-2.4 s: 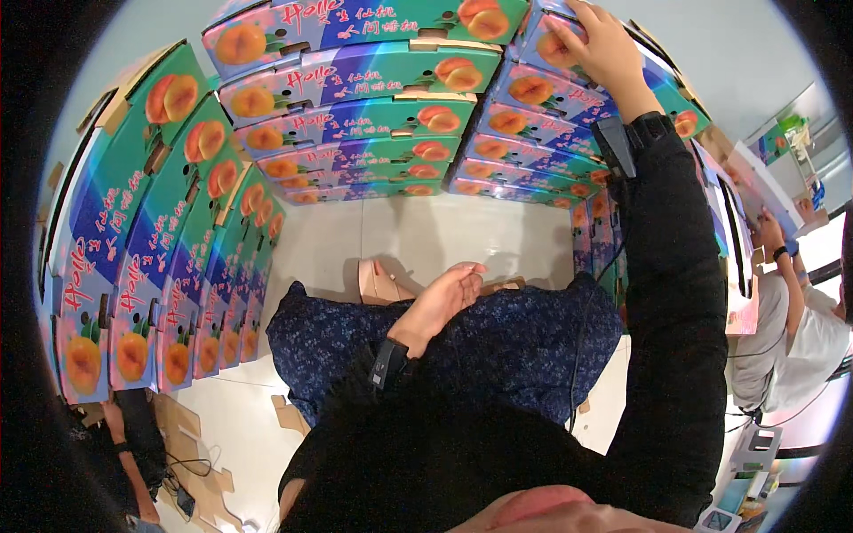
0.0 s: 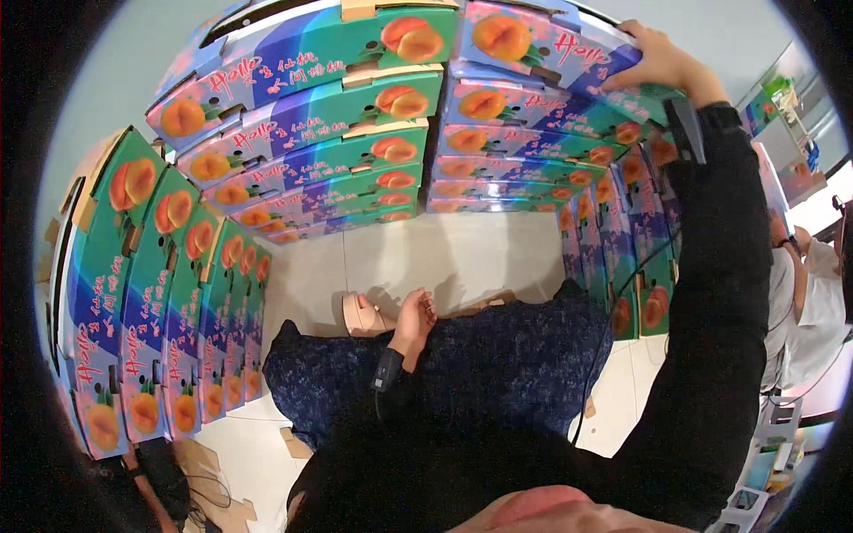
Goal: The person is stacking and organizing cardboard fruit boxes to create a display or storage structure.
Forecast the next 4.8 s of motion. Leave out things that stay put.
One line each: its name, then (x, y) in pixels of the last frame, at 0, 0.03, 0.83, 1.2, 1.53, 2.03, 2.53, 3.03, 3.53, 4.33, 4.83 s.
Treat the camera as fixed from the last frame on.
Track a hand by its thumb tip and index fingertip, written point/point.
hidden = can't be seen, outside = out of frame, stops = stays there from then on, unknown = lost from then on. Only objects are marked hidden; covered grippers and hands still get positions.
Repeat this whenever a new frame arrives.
colorful peach-print cardboard box: (566, 51) (572, 53) (732, 214) (728, 205) (732, 217) stops
colorful peach-print cardboard box: (296, 64) (296, 64) (296, 64) (296, 64) (296, 64) (286, 62) (295, 49) (543, 26) (576, 50) stops
colorful peach-print cardboard box: (96, 286) (96, 286) (96, 286) (96, 286) (96, 286) (96, 286) (96, 286) (96, 286) (96, 286) (96, 286) (111, 307)
left hand: (421, 288)/(428, 296) (422, 289)/(429, 297) (424, 284)/(434, 293) (423, 285)/(434, 294) (427, 284)/(438, 294) (418, 289)/(427, 297) (408, 291)/(412, 298) (415, 294)/(418, 301) (415, 296)/(419, 303) (420, 289)/(426, 297) (395, 285)/(401, 291)
right hand: (613, 88)/(618, 27) (619, 89)/(625, 27) (739, 235)/(763, 206) (732, 210)/(749, 186) (722, 198)/(737, 142) (341, 49)/outside (341, 40)/outside (615, 49)/outside (647, 101)/(621, 41) (213, 99)/(135, 42) (124, 296)/(81, 260)

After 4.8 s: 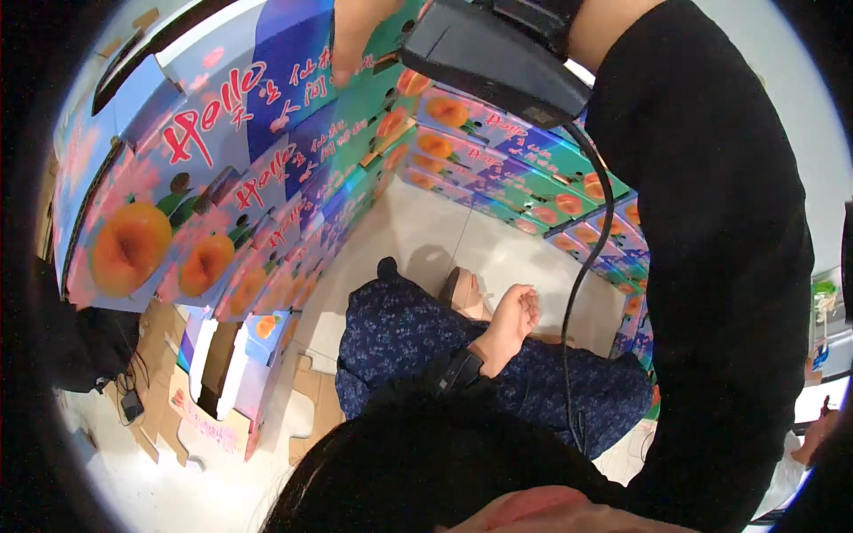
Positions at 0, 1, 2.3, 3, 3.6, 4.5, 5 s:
colorful peach-print cardboard box: (253, 100) (577, 58) (578, 66) (604, 67) (607, 71) (660, 104) (660, 104)
colorful peach-print cardboard box: (227, 373) (227, 373) hidden (271, 23) (235, 41) (228, 51) (205, 32)
left hand: (527, 285)/(530, 293) (481, 386)/(456, 393) unknown
right hand: (348, 100)/(289, 6) (620, 105)/(630, 49) (605, 103)/(617, 40) (608, 108)/(621, 43) (605, 105)/(621, 41) (630, 108)/(648, 58) (545, 325)/(549, 311)

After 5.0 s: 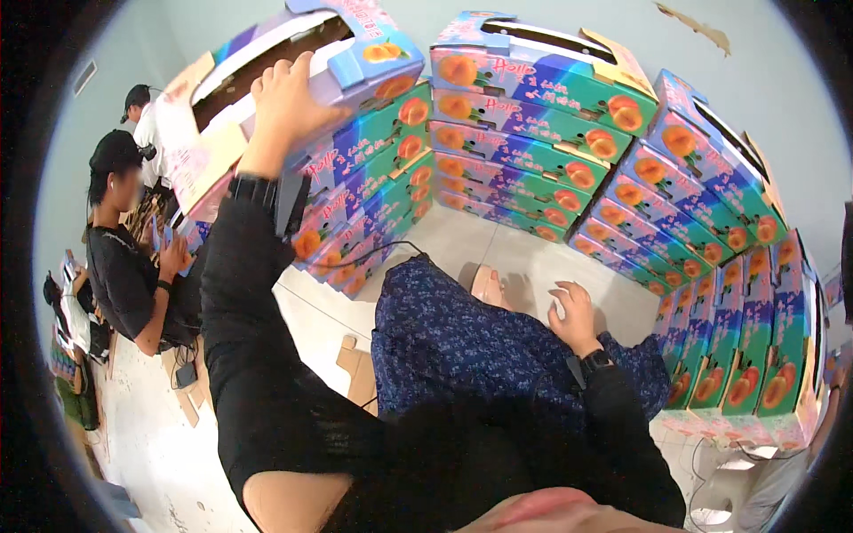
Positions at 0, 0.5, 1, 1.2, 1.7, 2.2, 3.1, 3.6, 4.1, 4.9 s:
colorful peach-print cardboard box: (287, 93) (306, 124) (370, 245) (401, 221) (302, 138) (293, 147) (313, 107) stops
left hand: (339, 111)/(307, 61) (276, 198)/(317, 153) (323, 303)/(366, 304) (305, 307)/(365, 285) (204, 372)/(133, 321) (295, 256)/(217, 251) (255, 179)/(222, 182) (263, 189)/(217, 207) (461, 257)/(462, 238) (456, 258)/(454, 254)
right hand: (556, 307)/(557, 292) (542, 164)/(553, 109) (476, 287)/(479, 182) (528, 266)/(507, 194) (400, 129)/(407, 99) (325, 149)/(370, 131) (418, 329)/(405, 316) (537, 238)/(533, 214) (788, 174)/(793, 184) (785, 223)/(777, 234)

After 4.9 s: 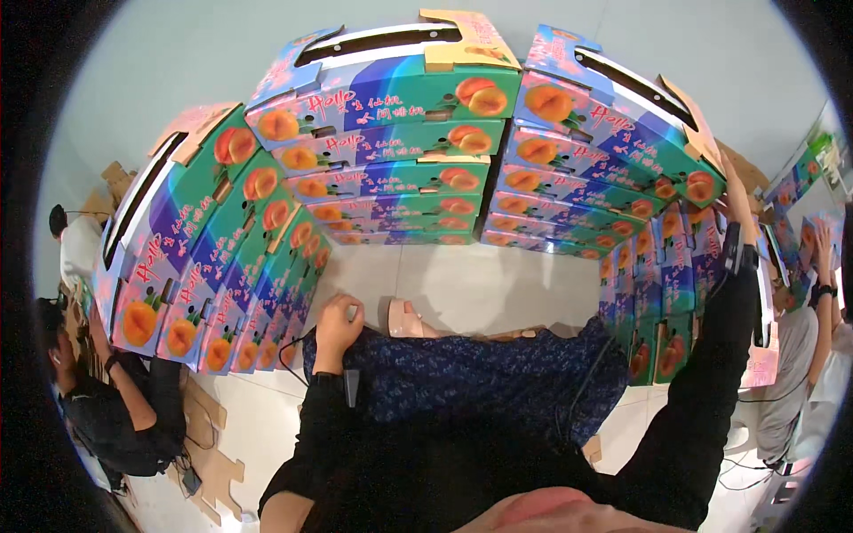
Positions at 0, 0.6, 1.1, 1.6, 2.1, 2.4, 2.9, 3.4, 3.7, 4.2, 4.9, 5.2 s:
colorful peach-print cardboard box: (629, 117) (635, 120) (651, 145) (780, 240) (752, 259) (753, 261) (668, 244) stops
colorful peach-print cardboard box: (380, 93) (380, 93) (380, 93) (380, 93) (380, 93) (380, 93) (380, 93) (363, 105) (386, 100) (610, 80) (632, 118) (621, 116)
right hand: (722, 154)/(714, 165) (750, 156)/(722, 152) (769, 182)/(750, 178) (824, 330)/(817, 305) (779, 359)/(791, 340) (777, 362)/(779, 340) (618, 181)/(633, 136) (460, 109)/(496, 44) (492, 92)/(523, 32) (675, 124)/(718, 98) (678, 162)/(715, 131) (613, 153)/(645, 95)

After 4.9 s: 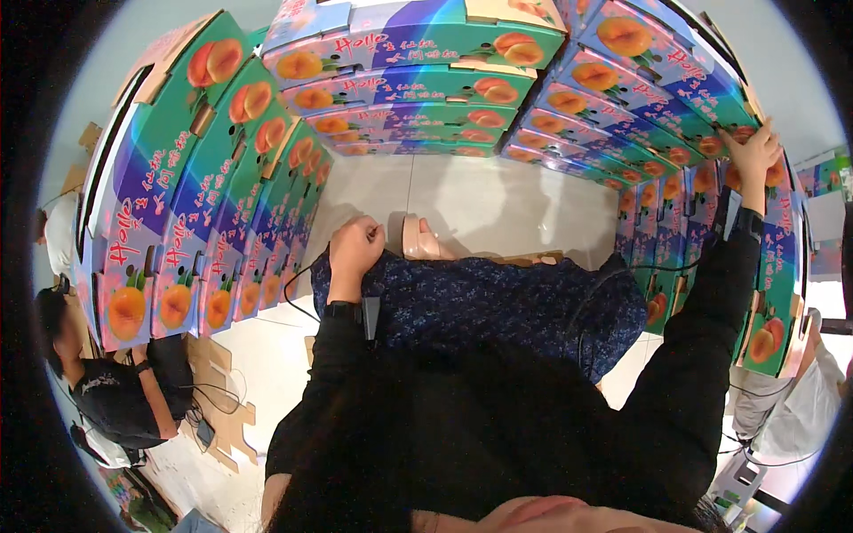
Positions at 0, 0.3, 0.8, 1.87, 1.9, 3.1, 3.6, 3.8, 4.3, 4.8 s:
colorful peach-print cardboard box: (144, 173) (144, 173) (144, 173) (309, 56) (327, 47) (405, 15) (404, 16) (404, 20) (401, 17) (388, 19)
left hand: (381, 228)/(375, 230) (380, 226)/(377, 216) (149, 329)/(139, 399) (147, 163)/(130, 164) (168, 135)/(149, 136) (282, 66)/(241, 73) (286, 68)/(257, 67) (287, 74)/(257, 71) (305, 66)/(238, 80) (308, 81)/(246, 90)
right hand: (725, 125)/(768, 113) (677, 103)/(729, 64) (312, 50)/outside (505, 65)/(573, 18) (513, 62)/(581, 20) (502, 68)/(562, 21) (505, 71)/(567, 24) (505, 76)/(569, 27) (472, 77)/(536, 15) (481, 75)/(525, 38)

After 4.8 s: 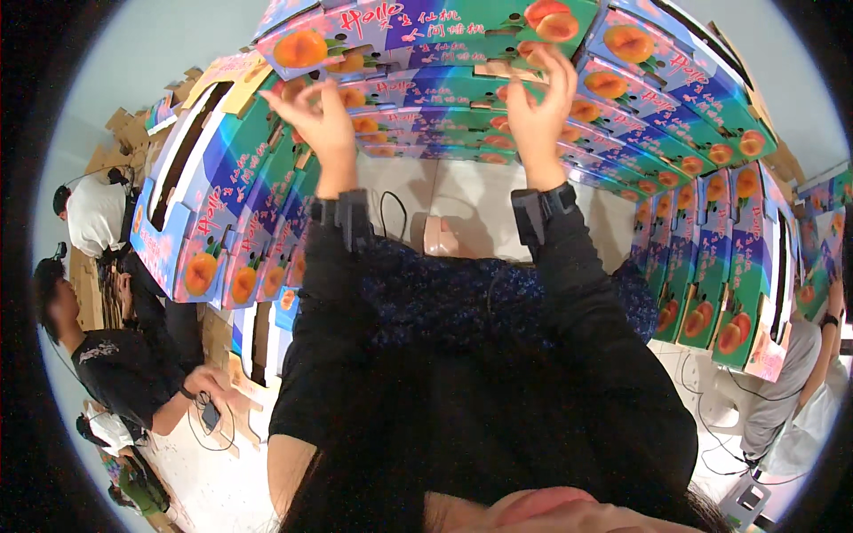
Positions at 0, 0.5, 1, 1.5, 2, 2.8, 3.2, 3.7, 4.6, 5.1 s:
left hand: (342, 79)/(283, 84) (418, 88)/(387, 71) (343, 98)/(309, 95) (268, 116)/(242, 123) (298, 87)/(255, 91) (414, 98)/(348, 83) (411, 99)/(345, 81) (264, 84)/(217, 97) outside (293, 8)/(250, 23)
right hand: (501, 81)/(541, 47) (488, 75)/(475, 69) (482, 88)/(475, 74) (483, 89)/(485, 79) (467, 93)/(481, 72) (466, 93)/(481, 74) (464, 88)/(478, 71) (593, 50)/(616, 42) (537, 46)/(607, 24) (540, 44)/(601, 22)

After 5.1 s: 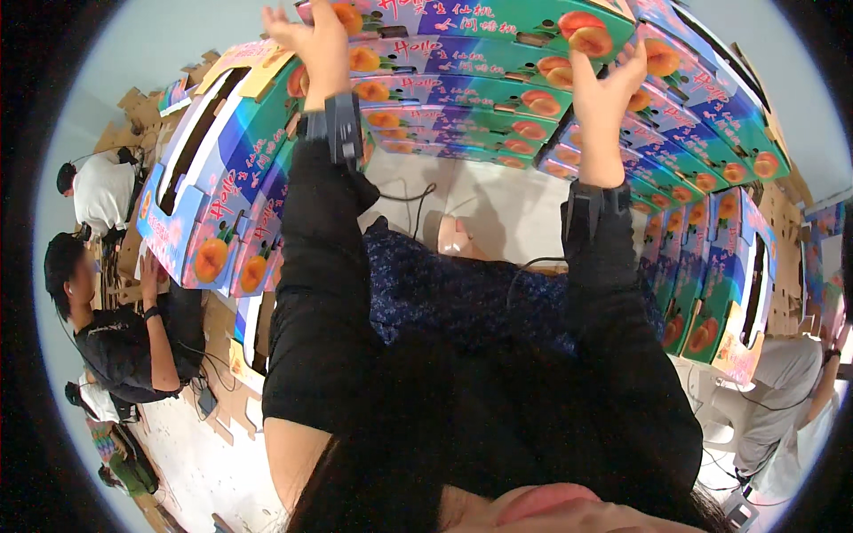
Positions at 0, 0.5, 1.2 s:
colorful peach-print cardboard box: (460, 13) (473, 28) hidden
left hand: outside/(279, 7) (309, 306)/(286, 307) (314, 295)/(277, 279)
right hand: (570, 53)/(630, 37) (597, 141)/(601, 125) (554, 239)/(542, 232)

